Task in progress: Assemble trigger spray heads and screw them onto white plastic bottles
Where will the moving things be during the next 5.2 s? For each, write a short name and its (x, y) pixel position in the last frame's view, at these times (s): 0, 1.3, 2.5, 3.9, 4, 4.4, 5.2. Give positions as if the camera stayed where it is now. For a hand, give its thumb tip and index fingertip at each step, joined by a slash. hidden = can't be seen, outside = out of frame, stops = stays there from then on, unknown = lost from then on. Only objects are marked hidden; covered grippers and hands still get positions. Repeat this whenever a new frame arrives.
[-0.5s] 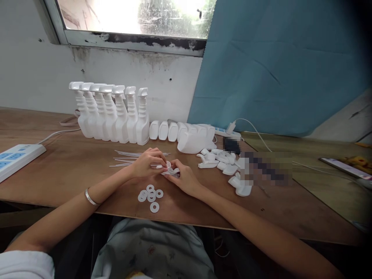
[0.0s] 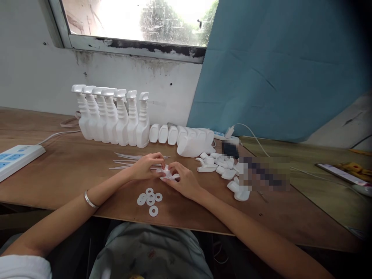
white trigger spray head: (169, 174) (167, 173) (171, 175) (170, 176) (168, 175) (169, 174) (164, 167)
left hand: (165, 174)/(163, 171) (163, 177)/(168, 172) (165, 180)/(167, 178) (167, 179)/(169, 171) (166, 178)/(169, 170) (167, 177)/(168, 170) (166, 172)/(168, 164)
right hand: (165, 179)/(168, 171) (166, 178)/(169, 166) (173, 177)/(171, 165) (177, 173)/(176, 165) (180, 165)/(177, 164) (167, 165)/(167, 168) (172, 164)/(168, 166)

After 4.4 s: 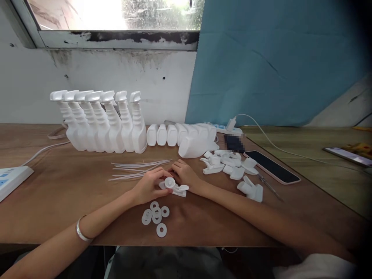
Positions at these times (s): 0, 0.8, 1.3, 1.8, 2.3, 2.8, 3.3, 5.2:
white trigger spray head: (173, 186) (168, 179) (172, 182) (173, 183) (173, 180) (172, 171) (172, 172) (179, 167)
thin white dip tube: hidden (143, 160) hidden hidden hidden (188, 125) (184, 129) (161, 126)
left hand: (172, 190)/(172, 181) (170, 185)/(171, 175) (172, 186)/(172, 178) (172, 188)/(173, 177) (172, 185)/(173, 174) (174, 177)/(174, 168) (173, 178)/(174, 168) (178, 219)/(182, 221)
right hand: (169, 173)/(170, 175) (175, 174)/(171, 176) (185, 153)/(181, 145) (173, 171)/(173, 173) (173, 171)/(174, 174) (174, 155)/(175, 156) (170, 160)/(170, 160) (184, 164)/(182, 164)

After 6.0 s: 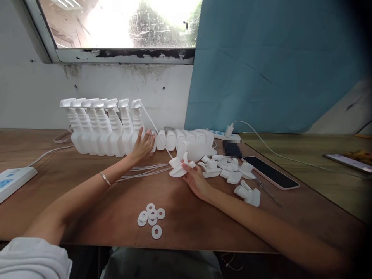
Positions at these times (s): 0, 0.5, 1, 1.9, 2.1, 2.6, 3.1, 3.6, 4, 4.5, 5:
white trigger spray head: (179, 167) (223, 142) (222, 144) (197, 157) (193, 163) (196, 156) (201, 155) stops
thin white dip tube: (157, 130) (186, 115) (180, 138) hidden hidden hidden hidden hidden hidden hidden hidden
white plastic bottle: (152, 142) (111, 136) (110, 136) (148, 153) (150, 155) (150, 156) (149, 156) (154, 151) (153, 151) (153, 152) (152, 154)
left hand: (154, 150)/(157, 135) (76, 124)/(84, 116) (78, 133)/(89, 132) (117, 142)/(126, 144) (120, 146)/(129, 147) (117, 150)/(126, 149) (117, 150)/(126, 150) (128, 153)/(130, 146) (134, 152)/(128, 140) (137, 157)/(132, 141) (150, 163)/(139, 136)
right hand: (184, 163)/(183, 163) (225, 137)/(223, 138) (220, 141)/(219, 142) (188, 164)/(191, 154) (185, 168)/(190, 159) (187, 163)/(192, 153) (190, 161)/(190, 156) (194, 155)/(194, 156) (193, 156)/(192, 159) (195, 153)/(193, 163) (194, 154)/(192, 163)

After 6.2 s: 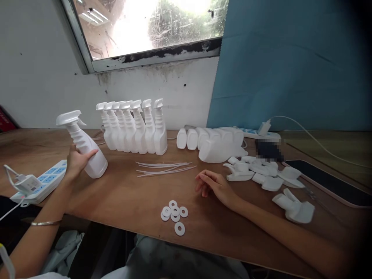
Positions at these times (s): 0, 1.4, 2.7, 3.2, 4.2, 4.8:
white trigger spray head: hidden (209, 170) (183, 185) (185, 187) (186, 187) (191, 185)
white ring washer: (173, 204) (173, 193) (173, 190) hidden hidden hidden
white ring washer: (175, 210) (175, 189) hidden hidden hidden hidden
right hand: (201, 173)/(198, 180) (211, 182)/(207, 184) (196, 194)/(192, 196) (196, 194)/(191, 187) (194, 193)/(190, 184) (197, 171)/(192, 169)

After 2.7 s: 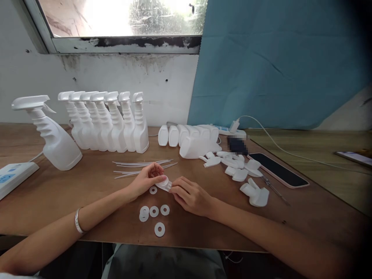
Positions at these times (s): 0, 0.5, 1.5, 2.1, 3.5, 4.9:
thin white dip tube: hidden hidden hidden hidden (194, 139) (174, 146)
left hand: (167, 176)/(163, 173) (169, 193)/(166, 185) (167, 193)/(168, 187) (167, 188)/(166, 189) (169, 189)/(169, 177) (164, 187)/(169, 178)
right hand: (176, 192)/(172, 194) (176, 192)/(171, 185) (173, 191)/(170, 183) (178, 168)/(173, 166) (169, 174)/(172, 172) (179, 166)/(174, 164)

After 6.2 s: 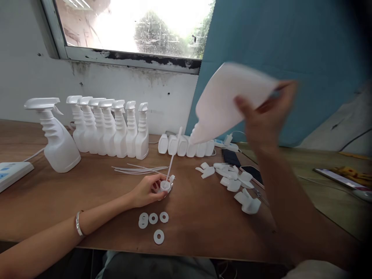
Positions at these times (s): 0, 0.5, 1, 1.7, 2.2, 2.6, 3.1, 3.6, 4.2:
white trigger spray head: (166, 186) (166, 186) (166, 186) (163, 192) (150, 170) (145, 164) stops
thin white dip tube: (174, 153) (174, 154) (171, 168) hidden hidden hidden hidden hidden hidden
white plastic bottle: (230, 99) (225, 86) hidden (179, 147) (199, 146) (195, 154) (191, 160) (189, 158) (190, 155)
left hand: (166, 193)/(169, 184) (166, 193)/(170, 185) (167, 193)/(170, 185) (168, 194)/(169, 185) (160, 173)/(161, 165) (153, 166)/(152, 156) (153, 166)/(150, 164) (150, 161)/(148, 160) (151, 162)/(150, 163)

